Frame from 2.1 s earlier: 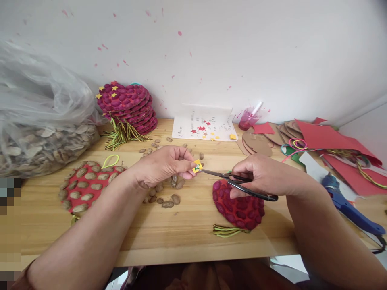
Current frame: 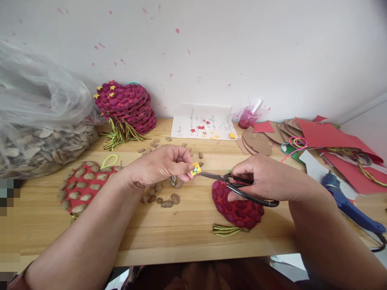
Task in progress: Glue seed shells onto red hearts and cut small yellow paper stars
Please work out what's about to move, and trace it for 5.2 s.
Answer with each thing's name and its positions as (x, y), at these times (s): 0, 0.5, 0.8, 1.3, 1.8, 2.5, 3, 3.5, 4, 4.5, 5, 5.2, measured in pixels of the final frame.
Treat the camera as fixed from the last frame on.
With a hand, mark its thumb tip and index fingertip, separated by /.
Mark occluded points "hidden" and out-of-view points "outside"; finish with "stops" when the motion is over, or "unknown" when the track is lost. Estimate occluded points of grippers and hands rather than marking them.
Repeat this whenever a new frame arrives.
black metal scissors: (232, 181) (232, 181) (232, 181) (231, 180) (230, 179) (229, 176) (233, 177) (229, 168) stops
small yellow paper piece with star template: (195, 169) (196, 169) (195, 168) (195, 168) (194, 166) (194, 165) (197, 160) (191, 142) (194, 145) stops
left hand: (200, 169)/(191, 170) (200, 169)/(191, 170) (200, 168)/(191, 170) (200, 167)/(191, 169) (199, 167)/(190, 167) (199, 166)/(191, 167) (202, 160)/(194, 163) (194, 142)/(187, 146) (197, 146)/(190, 150) stops
right hand: (232, 196)/(253, 188) (232, 196)/(253, 188) (232, 194)/(252, 188) (232, 194)/(253, 188) (229, 193)/(251, 186) (232, 185)/(249, 179) (233, 189)/(252, 183) (222, 178)/(240, 175) (221, 178)/(240, 175) (221, 178)/(234, 180) stops

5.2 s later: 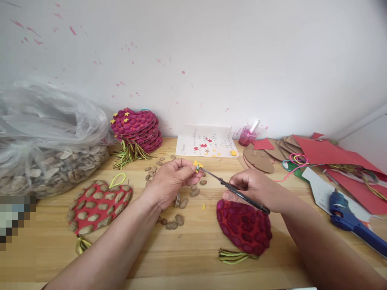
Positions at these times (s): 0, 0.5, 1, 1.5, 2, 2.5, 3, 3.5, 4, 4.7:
black metal scissors: (232, 188) (232, 188) (232, 188) (232, 188) (233, 188) (230, 173) (221, 185) (230, 165) (231, 167) (230, 169)
small yellow paper piece with star template: (198, 165) (198, 166) (198, 166) (198, 166) (198, 166) (212, 191) (214, 197) (217, 175) (215, 174) (213, 174)
left hand: (201, 166)/(193, 170) (200, 167)/(194, 170) (199, 167)/(194, 170) (201, 166)/(194, 170) (201, 166)/(194, 170) (217, 194)/(209, 194) (215, 201)/(210, 201) (218, 180)/(215, 183) (218, 181)/(212, 179) (216, 179)/(211, 181)
right hand: (225, 198)/(238, 200) (224, 197)/(238, 200) (224, 198)/(239, 200) (224, 197)/(239, 198) (230, 201)/(243, 197) (221, 190)/(222, 187) (216, 203)/(225, 202) (219, 181)/(222, 177) (215, 178)/(221, 180) (213, 179)/(219, 182)

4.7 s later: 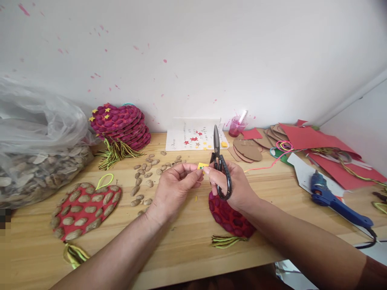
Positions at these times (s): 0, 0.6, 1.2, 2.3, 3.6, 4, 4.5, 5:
black metal scissors: (218, 160) (226, 173) (228, 180) stops
small yellow paper piece with star template: (203, 166) (188, 159) (192, 166) stops
left hand: (205, 170)/(201, 173) (191, 162)/(185, 163) (196, 168)/(187, 169) (195, 171)/(187, 173) stops
right hand: (203, 171)/(209, 173) (222, 188)/(232, 187) (226, 197)/(235, 191) (226, 196)/(242, 189) (223, 194)/(243, 187) stops

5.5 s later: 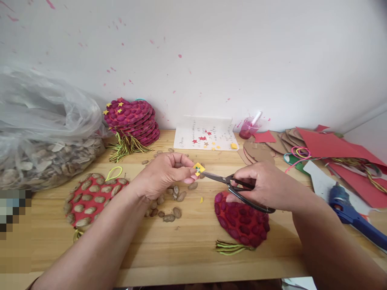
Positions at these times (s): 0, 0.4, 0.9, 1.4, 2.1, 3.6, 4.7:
small yellow paper piece with star template: (199, 169) (199, 169) (198, 169) (198, 169) (203, 171) (196, 155) (196, 155)
left hand: (201, 171)/(194, 172) (201, 172)/(194, 172) (201, 171)/(194, 172) (201, 172)/(194, 172) (206, 174)/(199, 175) (196, 159)/(193, 160) (198, 158)/(193, 162)
right hand: (230, 195)/(251, 194) (230, 197)/(251, 194) (230, 197)/(252, 192) (233, 192)/(250, 191) (243, 189)/(254, 191) (223, 189)/(238, 190) (221, 190)/(241, 190)

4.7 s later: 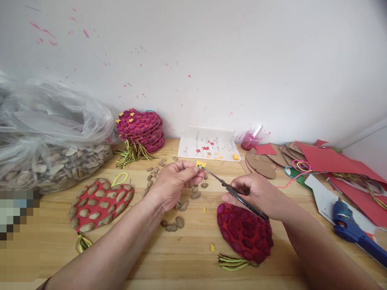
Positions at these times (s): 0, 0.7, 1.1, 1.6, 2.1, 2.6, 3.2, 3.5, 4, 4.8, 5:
black metal scissors: (232, 190) (232, 190) (232, 190) (231, 189) (241, 175) (226, 186) (235, 172) (234, 173) (234, 175) (235, 181) (236, 190)
small yellow paper piece with star template: (201, 164) (201, 165) (200, 165) (200, 165) (209, 181) (216, 197) (219, 183) (218, 180) (217, 179) (206, 174) (202, 170)
left hand: (202, 168)/(197, 171) (203, 168)/(197, 171) (203, 168)/(197, 172) (201, 169)/(197, 172) (209, 184)/(203, 183) (219, 207)/(214, 202) (220, 192)/(216, 185) (220, 187)/(215, 183) (219, 183)/(215, 185) (209, 175)/(203, 176) (205, 172)/(198, 173)
right hand: (225, 200)/(244, 201) (224, 200)/(245, 201) (225, 198)/(246, 200) (224, 197)/(245, 198) (228, 189)/(235, 190) (220, 206)/(222, 202) (221, 186)/(224, 185) (218, 184)/(222, 184) (216, 186)/(221, 185) (224, 191)/(234, 195) (229, 202)/(239, 204)

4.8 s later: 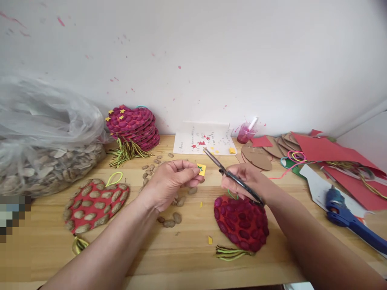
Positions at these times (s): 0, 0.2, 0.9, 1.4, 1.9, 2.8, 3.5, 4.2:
black metal scissors: (230, 175) (232, 183) (234, 188) stops
small yellow paper piece with star template: (201, 169) (196, 166) (199, 174) (199, 176) (199, 178) stops
left hand: (203, 170)/(198, 171) (199, 167)/(193, 168) (202, 174)/(195, 174) (202, 177)/(196, 177) (201, 179)/(195, 178) stops
right hand: (219, 185)/(230, 188) (224, 196)/(235, 197) (229, 204)/(246, 197) (230, 205)/(250, 198) (231, 207)/(250, 200) (230, 207)/(250, 200) (228, 206)/(249, 200) (228, 203)/(250, 198)

